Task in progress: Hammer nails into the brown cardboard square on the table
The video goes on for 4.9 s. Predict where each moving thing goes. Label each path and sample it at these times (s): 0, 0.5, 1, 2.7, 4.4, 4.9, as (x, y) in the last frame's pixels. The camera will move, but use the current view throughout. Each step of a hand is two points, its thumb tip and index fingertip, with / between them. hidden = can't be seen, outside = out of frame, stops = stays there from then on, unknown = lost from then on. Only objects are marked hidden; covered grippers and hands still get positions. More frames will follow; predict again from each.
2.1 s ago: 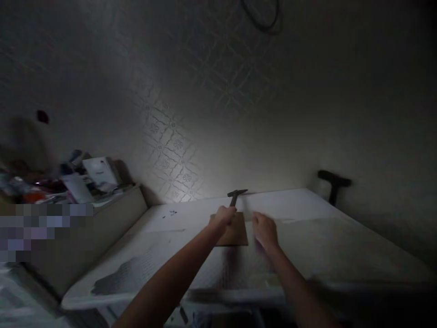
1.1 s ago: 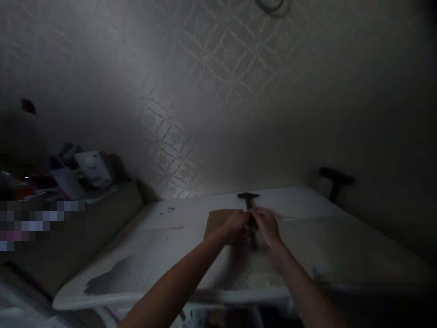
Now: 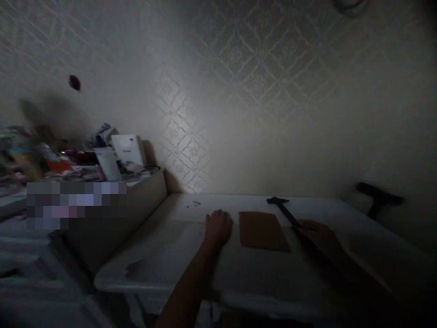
left hand: (230, 220)/(227, 217) (230, 221)/(226, 216) (198, 207)/(196, 202) (190, 206)/(189, 208) unknown
right hand: (299, 227)/(297, 223) (258, 216)/(257, 210) (252, 218)/(251, 215) stops

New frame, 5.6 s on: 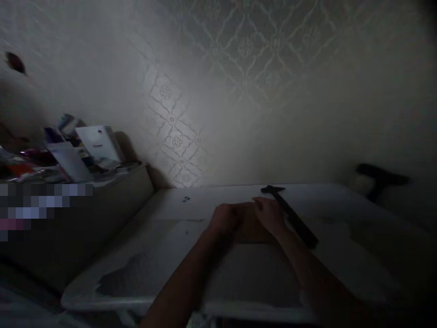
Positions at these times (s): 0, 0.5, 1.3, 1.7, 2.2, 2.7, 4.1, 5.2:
dark hammer: (290, 212) (290, 212) (278, 185) (261, 196) (260, 200) stops
brown cardboard square: (251, 224) (258, 223) (253, 215) (249, 209) stops
left hand: (237, 217)/(239, 219) (238, 221)/(241, 222) (240, 233)/(235, 209) (239, 218)/(232, 203) unknown
right hand: (256, 203)/(252, 200) (278, 207)/(283, 195) (281, 196)/(281, 183) (267, 204)/(260, 194) (269, 208)/(257, 195) stops

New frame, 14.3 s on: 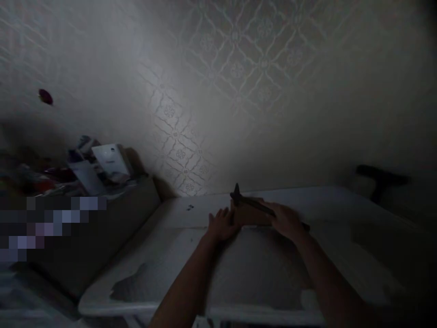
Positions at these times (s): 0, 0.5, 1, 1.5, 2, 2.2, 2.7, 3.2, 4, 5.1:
dark hammer: (262, 207) (261, 207) (261, 206) (262, 206) (262, 207) (262, 207) (261, 207) (270, 201) (287, 209) (289, 214)
right hand: (269, 214)/(259, 202) (269, 214)/(259, 202) (269, 214)/(258, 202) (270, 214)/(259, 202) (270, 214)/(259, 202) (269, 214)/(259, 202) (269, 214)/(259, 202) (276, 209)/(269, 197) (291, 212)/(290, 208) (259, 218)/(257, 213)

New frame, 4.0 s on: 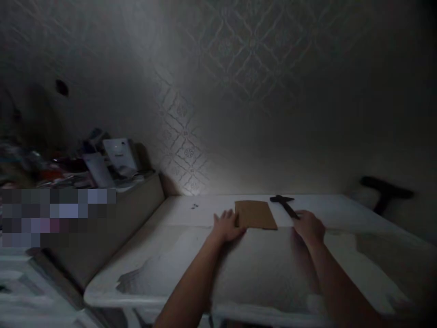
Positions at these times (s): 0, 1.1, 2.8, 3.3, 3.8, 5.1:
brown cardboard square: (255, 215) (255, 215) (255, 215) (255, 215) (255, 215) (247, 222)
small metal nail: hidden hidden (205, 204) (211, 206) (224, 206) (238, 214)
left hand: (248, 227)/(238, 212) (208, 211)/(201, 207) (204, 208)/(207, 204) (211, 210)/(212, 204) (224, 210)/(226, 205) (238, 214)/(237, 215)
right hand: (295, 217)/(294, 214) (262, 222)/(260, 217) unknown

